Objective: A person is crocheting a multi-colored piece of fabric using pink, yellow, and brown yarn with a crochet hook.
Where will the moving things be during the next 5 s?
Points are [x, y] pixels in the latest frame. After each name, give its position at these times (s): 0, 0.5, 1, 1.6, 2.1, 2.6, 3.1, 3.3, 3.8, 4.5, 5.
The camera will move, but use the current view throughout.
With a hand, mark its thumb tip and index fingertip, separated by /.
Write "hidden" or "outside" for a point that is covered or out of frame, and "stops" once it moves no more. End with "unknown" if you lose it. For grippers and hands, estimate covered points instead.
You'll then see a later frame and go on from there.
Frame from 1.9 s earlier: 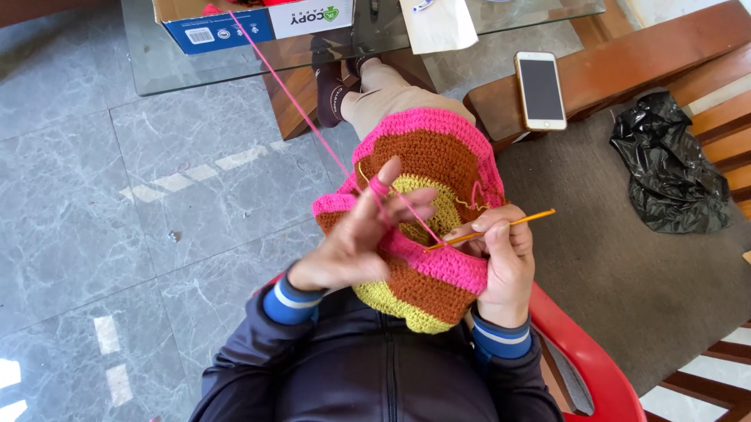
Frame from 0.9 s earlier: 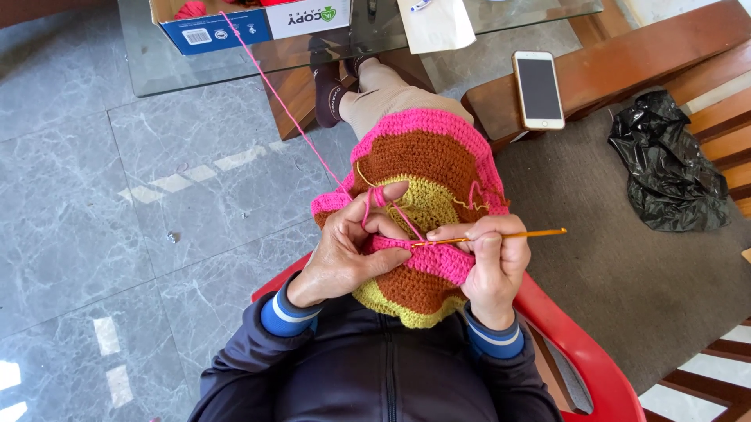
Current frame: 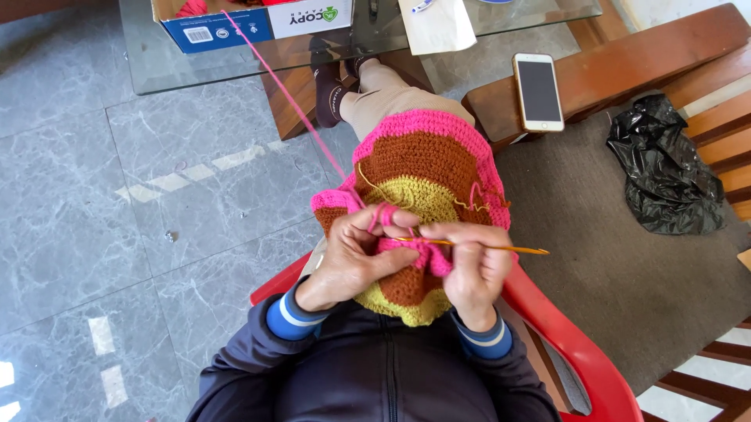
orange crochet hook: [472, 245] [476, 234] [443, 266] [492, 244] [472, 233] [466, 240] [471, 246] [457, 270] [473, 261] [475, 264] [472, 238]
pink yarn strand: [312, 131] [305, 134] [311, 131] [306, 132] [297, 134] [287, 133] [304, 135] [299, 133] stops
left hand: [418, 260]/[418, 220] [371, 244]/[375, 254] [425, 262]/[409, 186] [407, 261]/[410, 228] [381, 225]/[363, 154] [374, 222]/[369, 234] [419, 286]/[389, 171] [422, 255]/[373, 171] [407, 261]/[401, 176] [408, 260]/[411, 190] [405, 256]/[410, 195]
right hand: [468, 231]/[446, 236] [488, 229]/[472, 234] [423, 255]/[427, 247] [503, 237]/[484, 240] [475, 225]/[459, 229] [460, 234]/[448, 240] [474, 239]/[455, 241] [434, 258]/[434, 251] [474, 261]/[462, 251] [468, 262]/[459, 252] [481, 237]/[462, 237]

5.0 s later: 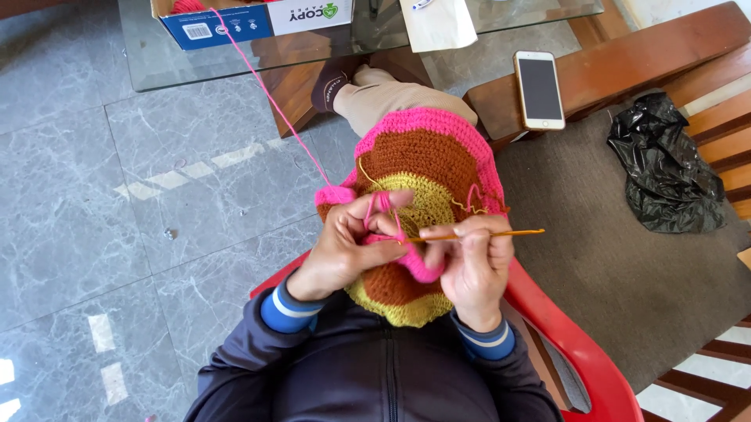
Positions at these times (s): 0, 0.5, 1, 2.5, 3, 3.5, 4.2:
pink, brown and yellow crocheted piece: [415, 215] [416, 218] [407, 217] [434, 225] [417, 238] [419, 238] [409, 237]
orange crochet hook: [473, 236] [476, 233] [479, 185] [500, 239] [472, 257] [485, 259] [506, 236]
pink yarn strand: [295, 131] [291, 134] [281, 123] [278, 126] [209, 143] [303, 138] [206, 133]
left hand: [405, 253]/[411, 192] [392, 214]/[389, 208] [362, 220]/[351, 147] [313, 210]/[326, 199] [175, 151]/[174, 153] [409, 294]/[421, 249] [171, 145]/[166, 167]
right hand: [482, 235]/[463, 235] [484, 227]/[466, 230] [456, 169]/[432, 180] [496, 239]/[466, 234] [464, 251]/[447, 250] [478, 252]/[457, 257] [508, 226]/[486, 228]

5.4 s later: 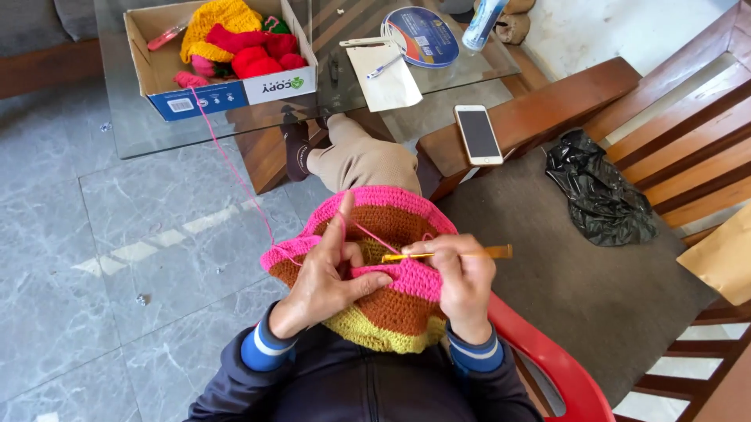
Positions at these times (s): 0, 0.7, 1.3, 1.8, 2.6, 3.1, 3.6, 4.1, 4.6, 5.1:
pink, brown and yellow crocheted piece: [370, 267] [385, 269] [379, 268] [374, 265] [367, 265] [370, 262] stops
orange crochet hook: [446, 254] [447, 281] [448, 286] [439, 295] [447, 259] [405, 286] [415, 269] [411, 290] [426, 293] [418, 267]
left hand: [387, 279]/[350, 198] [334, 258]/[324, 289] [347, 244]/[325, 267] [383, 280]/[350, 200] [375, 296]/[370, 219] [379, 283]/[366, 216] [385, 286]/[374, 227] [388, 275]/[344, 204] [371, 281]/[352, 208] [383, 287]/[375, 236]
right hand: [433, 247]/[422, 247] [436, 279]/[422, 268] [437, 279]/[435, 265] [426, 283]/[419, 279] [457, 253]/[441, 256] [395, 285]/[393, 280] [413, 264]/[400, 261] [385, 275]/[387, 268] [416, 290]/[409, 278] [417, 261]/[402, 260]

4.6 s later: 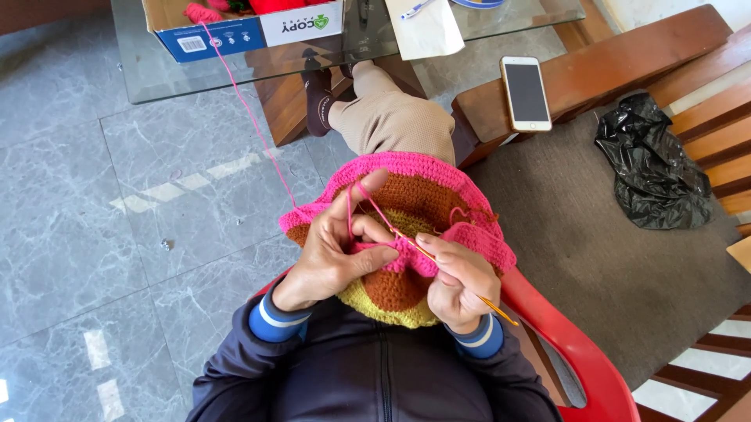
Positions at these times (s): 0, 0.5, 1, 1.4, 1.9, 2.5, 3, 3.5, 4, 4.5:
pink, brown and yellow crocheted piece: [395, 236] [398, 238] [398, 240] [398, 236] [397, 237] [396, 241] [398, 241] [395, 243] [391, 250] [390, 251]
orange crochet hook: [455, 277] [449, 248] [451, 252] [437, 272] [459, 265] [468, 257] [469, 268] [458, 257] [464, 258] [466, 264]
left hand: [394, 258]/[378, 174] [407, 265]/[402, 208] [370, 269]/[376, 165] [418, 264]/[354, 171] [406, 267]/[367, 164] [386, 275]/[397, 181] [382, 268]/[395, 186] [405, 273]/[384, 173] [400, 279]/[389, 178] [397, 292]/[403, 190]
right hand: [445, 274]/[437, 258] [448, 241]/[431, 238] [461, 246]/[440, 247] [405, 255]/[410, 248] [460, 266]/[443, 251] [484, 258]/[459, 254] [470, 273]/[451, 260] [472, 260]/[449, 253] [480, 262]/[457, 254] [481, 274]/[456, 263]

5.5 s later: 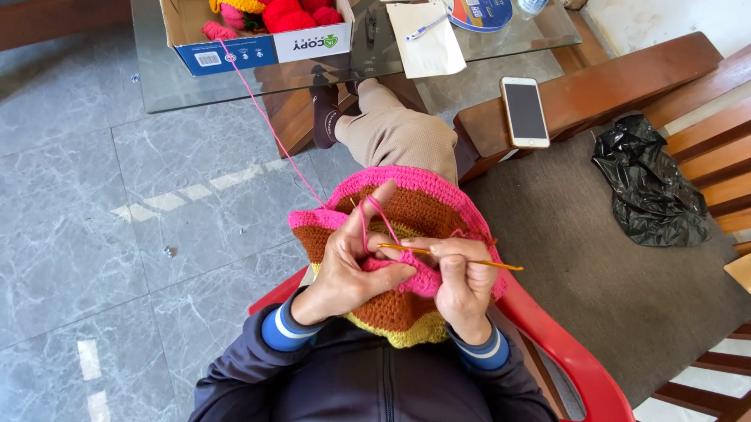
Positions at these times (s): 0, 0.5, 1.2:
orange crochet hook: [452, 257] [463, 251] [441, 287]
left hand: [412, 277]/[387, 190] [405, 275]/[398, 189] [400, 248]/[382, 186]
right hand: [455, 253]/[438, 251] [447, 241]/[445, 234] [426, 269]/[423, 262]

